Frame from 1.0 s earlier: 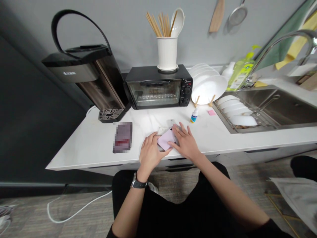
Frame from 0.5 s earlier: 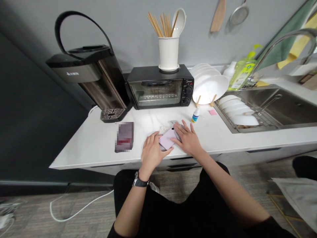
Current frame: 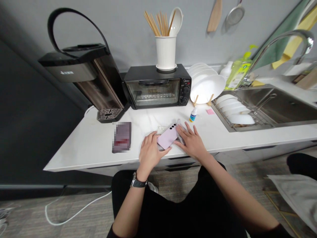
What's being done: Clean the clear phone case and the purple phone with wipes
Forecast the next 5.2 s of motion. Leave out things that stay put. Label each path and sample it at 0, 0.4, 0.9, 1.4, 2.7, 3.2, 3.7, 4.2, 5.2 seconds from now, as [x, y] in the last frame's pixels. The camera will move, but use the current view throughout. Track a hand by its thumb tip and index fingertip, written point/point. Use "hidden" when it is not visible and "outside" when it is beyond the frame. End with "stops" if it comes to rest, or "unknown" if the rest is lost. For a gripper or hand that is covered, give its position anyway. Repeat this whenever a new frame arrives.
white cleaning wipe: [180, 129] [162, 134] [162, 133] [164, 130] [161, 134] [161, 134] [166, 128] [178, 130] [163, 141]
left hand: [169, 147]/[161, 137] [164, 147]/[161, 136] [162, 147]/[161, 137] [163, 147]/[161, 136] [160, 145]/[160, 137] [161, 145]/[160, 136] [165, 146]/[160, 136] [169, 147]/[162, 137] [160, 147]/[161, 137]
right hand: [173, 143]/[174, 128] [163, 161]/[161, 143] [157, 158]/[158, 139] [159, 147]/[162, 132] [156, 160]/[157, 141] [156, 152]/[158, 136] [160, 142]/[164, 128] [177, 134]/[174, 125] [164, 153]/[161, 140]

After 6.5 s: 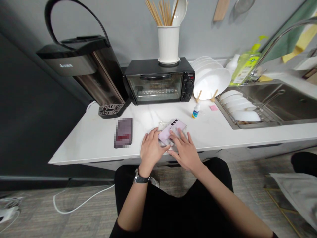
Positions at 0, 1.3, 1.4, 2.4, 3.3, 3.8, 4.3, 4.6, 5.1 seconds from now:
white cleaning wipe: [172, 139] [169, 138] [174, 126] [160, 133] [173, 121] [162, 133] [162, 134] [168, 123] [176, 121]
right hand: [168, 150]/[169, 135] [169, 149]/[172, 132] [171, 136]/[177, 123] [163, 156]/[164, 138] [169, 134]/[174, 120] [166, 150]/[165, 135] [165, 151]/[164, 137] [165, 138]/[167, 125] [172, 137]/[174, 124]

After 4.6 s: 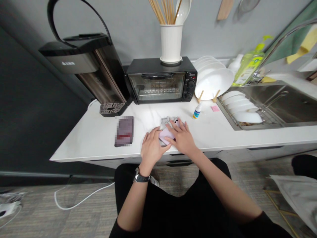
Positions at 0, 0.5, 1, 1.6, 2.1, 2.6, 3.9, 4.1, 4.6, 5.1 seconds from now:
white cleaning wipe: [169, 123] [177, 121] [178, 124] [179, 121] [175, 130] [168, 133] [180, 123] [169, 124] [173, 123] [173, 122]
right hand: [166, 138]/[167, 125] [172, 137]/[175, 123] [175, 140]/[176, 127] [176, 139]/[177, 125] [176, 144]/[175, 131] [173, 149]/[172, 136] [179, 138]/[179, 127] [166, 142]/[167, 129] [169, 141]/[170, 129] [169, 140]/[170, 128]

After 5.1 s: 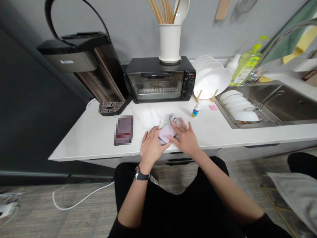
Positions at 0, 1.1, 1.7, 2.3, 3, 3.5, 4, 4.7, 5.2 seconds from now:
purple phone: [169, 132] [170, 131] [168, 129] [172, 126] stops
white cleaning wipe: [172, 120] [166, 122] [185, 125] [189, 116] [181, 118] [185, 115] [181, 115] stops
left hand: [169, 141]/[162, 130] [167, 140]/[162, 130] [166, 139]/[160, 127] [166, 132]/[165, 129] stops
right hand: [168, 139]/[169, 126] [165, 140]/[165, 129] [184, 132]/[184, 125] [195, 126]/[191, 118] [176, 132]/[176, 118] [182, 129]/[184, 115] [181, 130]/[182, 115] [177, 131]/[177, 118] [180, 130]/[180, 117]

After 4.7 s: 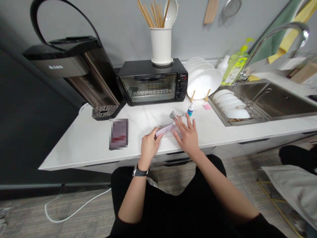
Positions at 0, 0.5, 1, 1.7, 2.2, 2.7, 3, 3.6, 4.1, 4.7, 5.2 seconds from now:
white cleaning wipe: [174, 117] [175, 117] [172, 118] [174, 117] [175, 119] [167, 127] [161, 131] [157, 131] [168, 127] [161, 131] [169, 127]
right hand: [172, 132]/[172, 119] [175, 130]/[174, 118] [176, 130]/[176, 117] [174, 131]/[173, 118] [175, 130]/[175, 118] [166, 139]/[165, 123] [160, 147]/[160, 127] [155, 150]/[156, 129] [165, 141]/[165, 125] [162, 144]/[161, 126] [166, 138]/[166, 122]

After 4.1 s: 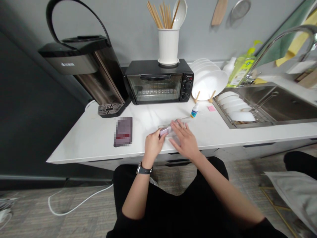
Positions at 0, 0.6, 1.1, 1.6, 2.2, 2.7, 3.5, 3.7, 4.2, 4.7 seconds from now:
white cleaning wipe: [173, 127] [166, 130] [174, 126] [176, 120] [174, 125] [179, 122] [163, 130] [179, 122] [170, 127] [162, 131]
right hand: [169, 141]/[169, 124] [166, 143]/[166, 125] [170, 138]/[171, 121] [175, 134]/[176, 118] [170, 138]/[172, 122] [176, 133]/[178, 117] [161, 148]/[159, 130] [178, 132]/[178, 118] [170, 137]/[169, 122] [161, 136]/[158, 122]

